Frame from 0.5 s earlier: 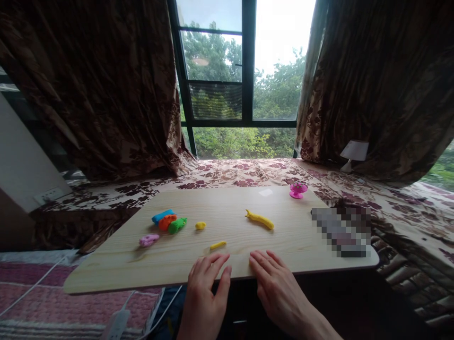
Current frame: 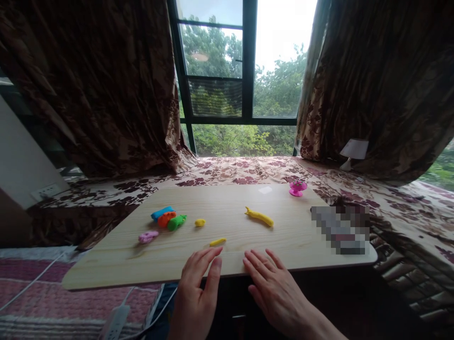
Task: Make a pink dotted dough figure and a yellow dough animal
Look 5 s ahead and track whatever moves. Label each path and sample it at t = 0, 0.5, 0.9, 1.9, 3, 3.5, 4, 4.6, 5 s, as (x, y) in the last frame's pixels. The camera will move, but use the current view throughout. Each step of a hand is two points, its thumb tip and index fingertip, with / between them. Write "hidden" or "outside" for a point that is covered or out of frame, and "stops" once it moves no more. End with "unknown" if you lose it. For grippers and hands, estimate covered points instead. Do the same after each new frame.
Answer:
small yellow dough piece: hidden hidden (250, 247) (251, 246) (222, 252) (220, 253) (218, 255) (223, 253) (219, 265)
long yellow dough animal body: (260, 216) (260, 216) (260, 216) (260, 216) (244, 236) (239, 242) (237, 246) stops
left hand: (220, 266)/(223, 251) (220, 264)/(224, 250) (222, 266)/(225, 254) (250, 248)/(254, 247) (229, 254)/(222, 248) (227, 254)/(220, 247) (228, 255)/(222, 248) (226, 253)/(226, 247) (221, 249)/(232, 249)
right hand: (250, 281)/(241, 256) (248, 279)/(240, 255) (255, 247)/(250, 249) (257, 250)/(254, 249) (245, 245)/(245, 231) (242, 247)/(240, 237) (240, 251)/(236, 241) stops

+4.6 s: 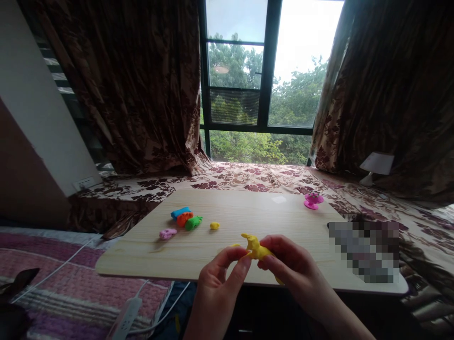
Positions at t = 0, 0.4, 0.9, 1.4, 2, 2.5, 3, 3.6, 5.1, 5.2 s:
small yellow dough piece: (249, 256) (247, 267) (250, 258) (252, 251) (262, 230) stops
long yellow dough animal body: (262, 252) (262, 254) (262, 255) (269, 245) (272, 228) (273, 230) stops
short yellow dough stick: (235, 246) (235, 246) (235, 246) (235, 246) (235, 246) (233, 246) (251, 260) hidden (220, 261) (230, 265)
left hand: (250, 257)/(249, 251) (246, 253)/(255, 254) (250, 255)/(257, 259) (249, 259)/(245, 245) (225, 253)/(227, 246) (231, 249)/(235, 245) (247, 261)/(252, 253) (248, 260)/(254, 267) (218, 267)/(218, 259) (227, 268)/(227, 260)
right hand: (266, 258)/(261, 247) (267, 260)/(262, 249) (266, 260)/(261, 251) (270, 246)/(267, 237) (269, 229)/(270, 223) (270, 226)/(267, 227) (258, 265)/(249, 256) (251, 266)/(244, 270) (228, 263)/(219, 255) (235, 270)/(228, 266)

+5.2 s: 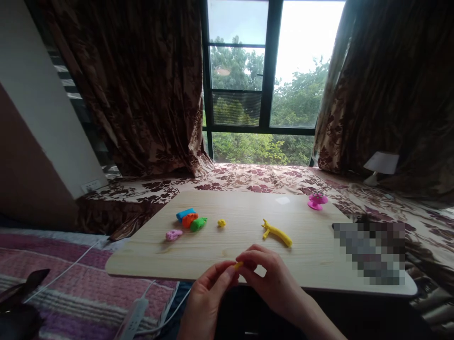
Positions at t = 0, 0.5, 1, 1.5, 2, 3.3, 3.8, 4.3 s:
short yellow dough stick: (238, 265) (251, 269) (251, 269) (253, 259) (257, 260) hidden hidden hidden
left hand: (235, 268)/(234, 261) (248, 270)/(248, 272) (250, 271)/(247, 264) (254, 262)/(257, 259) (258, 261)/(259, 248) (236, 275)/(239, 261) stops
right hand: (242, 270)/(236, 266) (255, 271)/(253, 273) (257, 274)/(252, 266) (274, 264)/(266, 263) (275, 267)/(268, 259) (263, 283)/(251, 267) (260, 280)/(255, 257) (259, 287)/(253, 259)

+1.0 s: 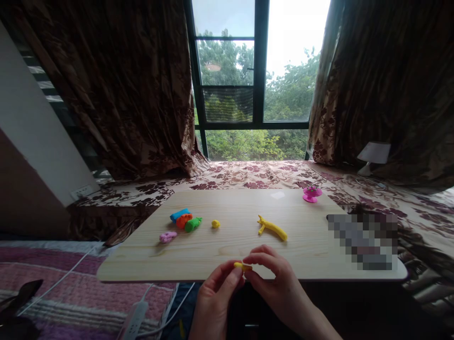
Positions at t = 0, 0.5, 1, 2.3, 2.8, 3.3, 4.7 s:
short yellow dough stick: (243, 266) (247, 256) (251, 257) hidden hidden hidden (258, 256)
left hand: (242, 268)/(240, 262) (247, 259)/(251, 256) (251, 257)/(252, 244) (231, 273)/(234, 259) (231, 274)/(233, 259) (231, 274)/(233, 259) (233, 269)/(233, 254)
right hand: (249, 272)/(243, 263) (267, 260)/(259, 259) (268, 263)/(261, 255) (257, 279)/(245, 264) (254, 276)/(249, 253) (252, 283)/(246, 256) (258, 269)/(253, 250)

